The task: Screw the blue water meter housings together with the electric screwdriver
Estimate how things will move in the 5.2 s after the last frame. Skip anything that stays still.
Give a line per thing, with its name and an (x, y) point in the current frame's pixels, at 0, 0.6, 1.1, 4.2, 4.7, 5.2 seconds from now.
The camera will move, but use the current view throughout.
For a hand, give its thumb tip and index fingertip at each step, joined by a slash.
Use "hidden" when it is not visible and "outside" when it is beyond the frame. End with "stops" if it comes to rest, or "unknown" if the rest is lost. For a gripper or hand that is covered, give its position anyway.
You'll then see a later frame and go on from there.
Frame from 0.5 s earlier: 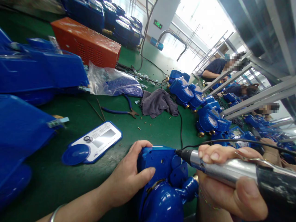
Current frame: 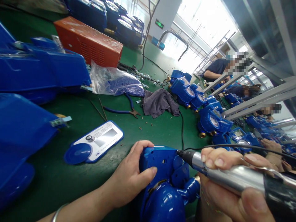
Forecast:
silver and black electric screwdriver: (244, 179) (246, 177) (246, 178) hidden hidden (292, 184)
blue water meter with brass fittings: (164, 184) (164, 184) (164, 184) (165, 180) (167, 179) (165, 183)
left hand: (153, 167)/(152, 149) (153, 167)/(152, 148) (154, 167)/(152, 149) (157, 158)/(147, 143) (157, 157)/(148, 143) (156, 160)/(152, 144)

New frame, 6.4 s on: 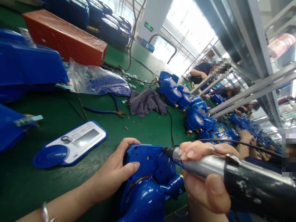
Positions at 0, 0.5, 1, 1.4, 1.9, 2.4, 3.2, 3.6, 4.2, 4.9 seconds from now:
silver and black electric screwdriver: (216, 167) (213, 165) (218, 167) (218, 163) (217, 165) (218, 165) (227, 138) (230, 129) (159, 125) (166, 128)
blue water meter with brass fittings: (148, 182) (148, 183) (149, 182) (149, 181) (149, 181) (149, 181) (149, 181) (144, 180) (138, 183) (135, 188)
left hand: (138, 162)/(137, 146) (138, 163)/(137, 146) (139, 164)/(138, 147) (141, 162)/(137, 147) (141, 163)/(138, 147) (141, 163)/(139, 147) (138, 164)/(136, 148) (130, 160)/(130, 143) (124, 161)/(128, 143) (122, 157)/(125, 139)
right hand: (213, 179)/(223, 152) (210, 175)/(219, 148) (219, 177)/(226, 153) (218, 173)/(225, 150) stops

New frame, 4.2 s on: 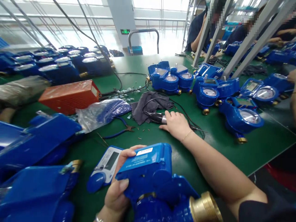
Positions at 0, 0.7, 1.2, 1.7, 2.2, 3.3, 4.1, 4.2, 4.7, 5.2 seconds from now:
silver and black electric screwdriver: (168, 120) (174, 120) (174, 120) (174, 120) (174, 120) (174, 120) (174, 120) (174, 120) (175, 119) (173, 121)
blue water meter with brass fittings: (153, 190) (154, 193) outside outside (165, 193) (162, 189) (162, 188) (162, 188) (162, 189) (163, 201)
left hand: (130, 178)/(134, 157) (130, 174)/(132, 154) outside/(126, 180) outside/(121, 219) (156, 221)/(142, 172) (140, 157)/(142, 147) (136, 158)/(143, 147) (134, 158)/(143, 146) (134, 158)/(140, 145) outside/(152, 180)
right hand: (161, 126)/(165, 114) outside/(179, 175) outside (189, 207)/(178, 202) (187, 200)/(179, 190) (181, 185)/(185, 183) (197, 139)/(194, 133) (188, 135)/(186, 128) (168, 124)/(169, 113) (193, 124)/(184, 119)

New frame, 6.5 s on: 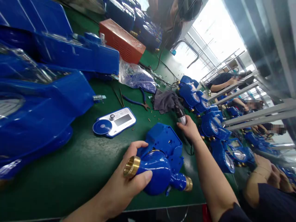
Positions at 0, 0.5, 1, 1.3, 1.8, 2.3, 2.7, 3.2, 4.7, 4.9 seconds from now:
silver and black electric screwdriver: (184, 122) (188, 131) (216, 199) (194, 194) (192, 189) (188, 187) (188, 183) (187, 180) (172, 192) (182, 193)
blue water meter with brass fittings: (161, 160) (162, 160) (159, 162) (156, 163) stops
left hand: (149, 170)/(144, 147) (148, 166)/(148, 147) (148, 168)/(148, 147) (148, 173)/(149, 149) (148, 172)/(149, 149) (148, 173)/(149, 149) (147, 172)/(148, 149) (147, 173)/(148, 149) (147, 174)/(148, 151) (147, 173)/(148, 152)

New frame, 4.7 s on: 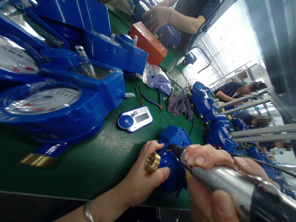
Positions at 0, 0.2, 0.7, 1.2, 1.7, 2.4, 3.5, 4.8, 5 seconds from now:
silver and black electric screwdriver: (229, 184) (234, 186) (227, 180) (227, 180) (227, 182) (225, 187) (226, 186) (224, 184) (222, 185)
right hand: (223, 192)/(242, 166) (230, 197)/(253, 167) (217, 192)/(238, 169) (219, 188)/(243, 164) (224, 180)/(197, 174) (223, 200)/(249, 178) (217, 197)/(246, 172) (248, 190)/(252, 178) (234, 186)/(197, 179)

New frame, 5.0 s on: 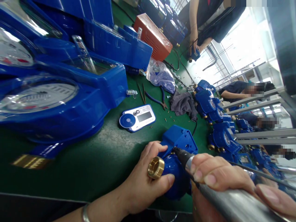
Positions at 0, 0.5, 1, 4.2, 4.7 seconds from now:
silver and black electric screwdriver: (240, 205) (242, 195) (240, 208) (273, 176) (274, 172)
right hand: (255, 207)/(209, 194) (242, 212)/(270, 184) (258, 220)/(226, 201) (257, 180)/(283, 166) (261, 176)/(281, 162)

